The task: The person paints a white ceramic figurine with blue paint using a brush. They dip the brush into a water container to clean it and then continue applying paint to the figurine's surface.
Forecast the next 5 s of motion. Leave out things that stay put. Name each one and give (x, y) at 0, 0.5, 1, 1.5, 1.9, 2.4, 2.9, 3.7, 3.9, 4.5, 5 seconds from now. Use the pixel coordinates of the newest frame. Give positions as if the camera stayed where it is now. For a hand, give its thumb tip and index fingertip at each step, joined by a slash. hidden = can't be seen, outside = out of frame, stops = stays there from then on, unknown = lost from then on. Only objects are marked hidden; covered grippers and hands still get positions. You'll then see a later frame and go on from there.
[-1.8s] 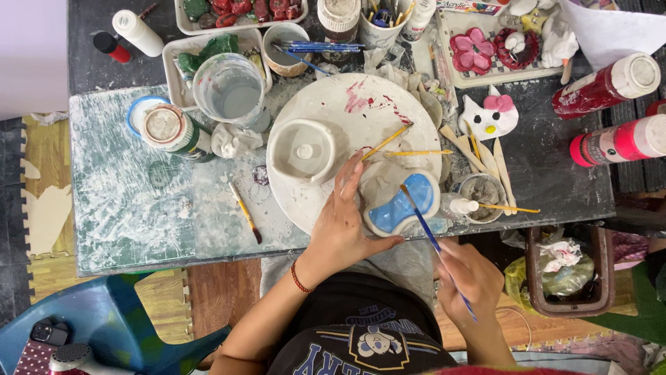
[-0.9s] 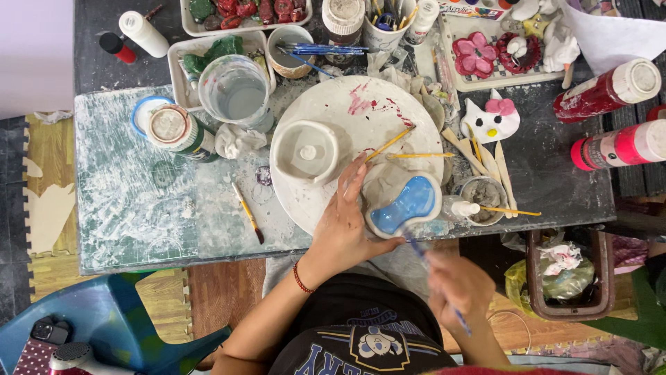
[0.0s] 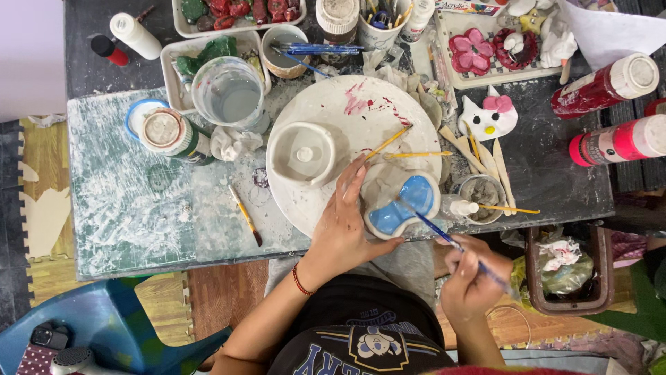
blue-handled paintbrush: (456, 245) (417, 278) (413, 266) (459, 241) (441, 248) (433, 247) (464, 251) (436, 256) (447, 248) (430, 268) (436, 266)
right hand: (464, 255)/(458, 248) (414, 268)/(419, 274) (417, 270)/(422, 271) (464, 250)/(464, 242) (433, 257)/(438, 261) (436, 251)/(437, 246) (458, 251)/(453, 247) (434, 246)/(432, 247) (441, 253)/(439, 251) (431, 273)/(436, 271) (428, 263)/(435, 259)

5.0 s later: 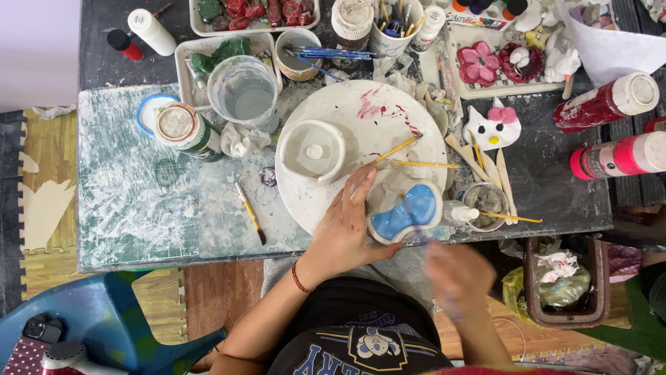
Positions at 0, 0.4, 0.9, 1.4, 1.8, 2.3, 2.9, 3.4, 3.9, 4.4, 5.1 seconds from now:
blue-handled paintbrush: (437, 269) (419, 276) (434, 268) (447, 245) (418, 281) (444, 246) (428, 272) (440, 256) (414, 251) (402, 243) (421, 248)
right hand: (429, 266)/(436, 262) (416, 274)/(420, 273) (422, 275)/(428, 275) (455, 257)/(457, 248) (414, 276)/(423, 278) (436, 255)/(441, 253) (429, 280)/(433, 276) (436, 247)/(443, 243) (409, 242)/(415, 242) (400, 241)/(409, 242) (414, 232)/(417, 239)

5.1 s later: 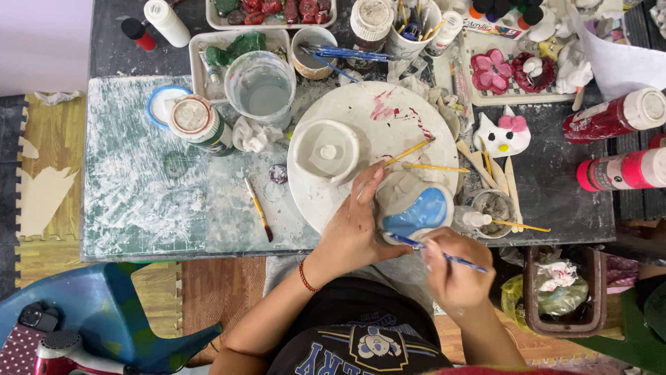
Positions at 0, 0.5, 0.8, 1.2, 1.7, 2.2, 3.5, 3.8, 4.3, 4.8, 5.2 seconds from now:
blue-handled paintbrush: (434, 252) (436, 256) (426, 249) (450, 259) (514, 257) (453, 254) (452, 252) (427, 262) (441, 257) (458, 238) (430, 227)
left hand: (410, 252)/(379, 167) (411, 254)/(380, 167) (410, 254)/(380, 168) (410, 254)/(381, 168) (414, 247)/(399, 173) (415, 248)/(400, 173) (410, 252)/(393, 180) stops
right hand: (427, 235)/(430, 242) (430, 241)/(434, 249) (427, 243)/(434, 248) (438, 243)/(439, 249) (521, 254)/(522, 246) (447, 241)/(446, 242) (459, 261)/(470, 260) (417, 258)/(430, 253) (437, 252)/(439, 252) (450, 222)/(451, 228) (430, 219)/(439, 229)

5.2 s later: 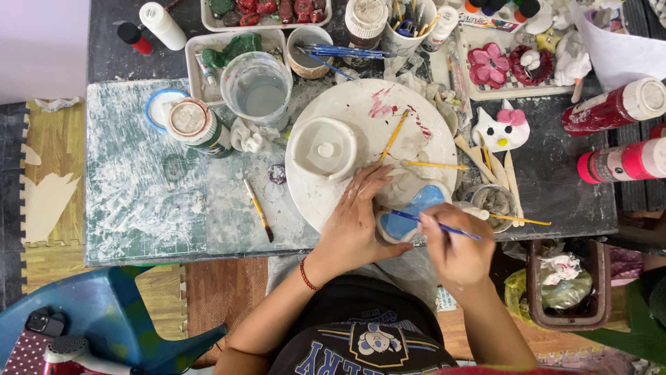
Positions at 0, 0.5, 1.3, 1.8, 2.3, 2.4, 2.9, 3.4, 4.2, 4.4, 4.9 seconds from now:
white ceramic figurine with blue patch: (413, 206) (414, 207) (414, 207) (413, 208) (413, 207) (411, 207) (412, 207) (414, 209) (402, 216) (391, 222) (375, 223)
blue-handled paintbrush: (429, 222) (441, 227) (466, 226) (485, 214) (456, 217) (468, 227) (449, 225) (466, 225) (537, 277) (543, 302) (427, 252)
left hand: (408, 248)/(388, 176) (409, 250)/(386, 176) (410, 249)/(389, 177) (411, 249)/(391, 180) (411, 247)/(391, 177) (411, 246)/(390, 176) (410, 246)/(391, 178) (412, 247)/(396, 182) (402, 251)/(401, 184) (394, 257)/(386, 188) (369, 254)/(324, 212)
right hand: (429, 215)/(438, 224) (434, 211)/(441, 222) (464, 207)/(466, 217) (489, 207)/(488, 206) (459, 217)/(461, 216) (464, 218)/(465, 219) (454, 223)/(457, 226) (463, 228)/(461, 228) (574, 290)/(564, 279) (583, 309)/(562, 286) (403, 248)/(420, 214)

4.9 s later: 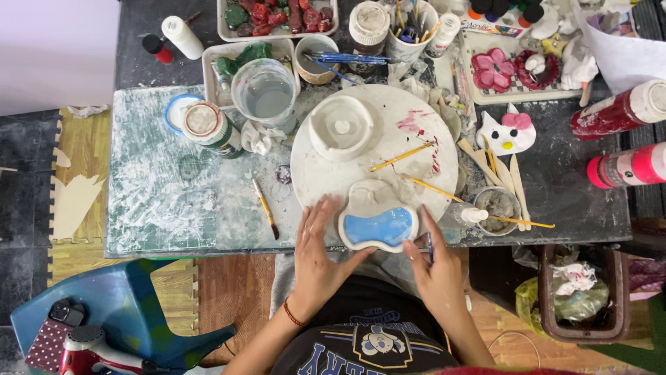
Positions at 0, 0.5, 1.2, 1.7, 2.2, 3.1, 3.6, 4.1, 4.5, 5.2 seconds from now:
white ceramic figurine with blue patch: (378, 218) (382, 224) (381, 217) (294, 216) (258, 213) (336, 277) (346, 273) (351, 264) (346, 266) (278, 225)
blue-handled paintbrush: (430, 248) (446, 262) (455, 243) (502, 211) (301, 100) (478, 219) (435, 314) (449, 320) (468, 268) (290, 98)
left hand: (372, 248)/(328, 204) (370, 257)/(330, 215) (325, 224)/(369, 190) (246, 224)/(280, 195) (201, 231)/(241, 185) (368, 289)/(339, 232) (375, 286)/(352, 231) (378, 272)/(360, 223) (373, 279)/(357, 225) (304, 229)/(265, 181)
right hand: (406, 243)/(422, 210) (414, 250)/(429, 221) (420, 243)/(416, 225) (495, 195)/(474, 178) (283, 98)/(293, 100) (462, 233)/(453, 231) (424, 308)/(441, 312) (441, 353)/(429, 322) (438, 269)/(445, 254) (281, 109)/(284, 105)

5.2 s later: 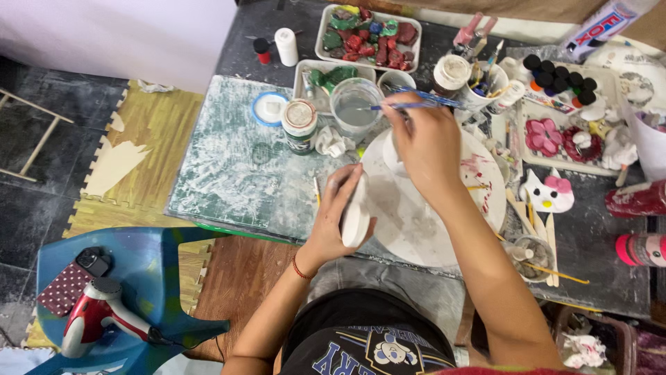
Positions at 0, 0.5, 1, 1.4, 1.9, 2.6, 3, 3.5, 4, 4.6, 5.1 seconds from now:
white ceramic figurine with blue patch: (356, 210) (355, 214) (392, 263) (401, 264) (407, 266) (408, 273) (410, 272) (412, 271) (411, 264) stops
blue-handled paintbrush: (401, 106) (482, 178) (466, 325) (505, 296) (536, 301) (508, 323) (562, 316) (551, 306) (484, 323) (482, 327) (485, 334)
left hand: (373, 221)/(361, 168) (374, 225)/(363, 170) (410, 278)/(417, 223) (415, 280)/(427, 226) (417, 285)/(434, 231) (423, 294)/(439, 237) (423, 294)/(443, 236) (428, 299)/(446, 234) (431, 305)/(438, 225) (434, 301)/(433, 221) (433, 289)/(430, 218)
right hand: (391, 113)/(392, 110) (493, 171)/(484, 169) (464, 307)/(481, 313) (471, 298)/(479, 293) (512, 294)/(521, 282) (465, 291)/(474, 290) (535, 297)/(537, 291) (549, 309)/(527, 292) (477, 324)/(495, 316) (476, 321)/(474, 304) (468, 345)/(474, 325)

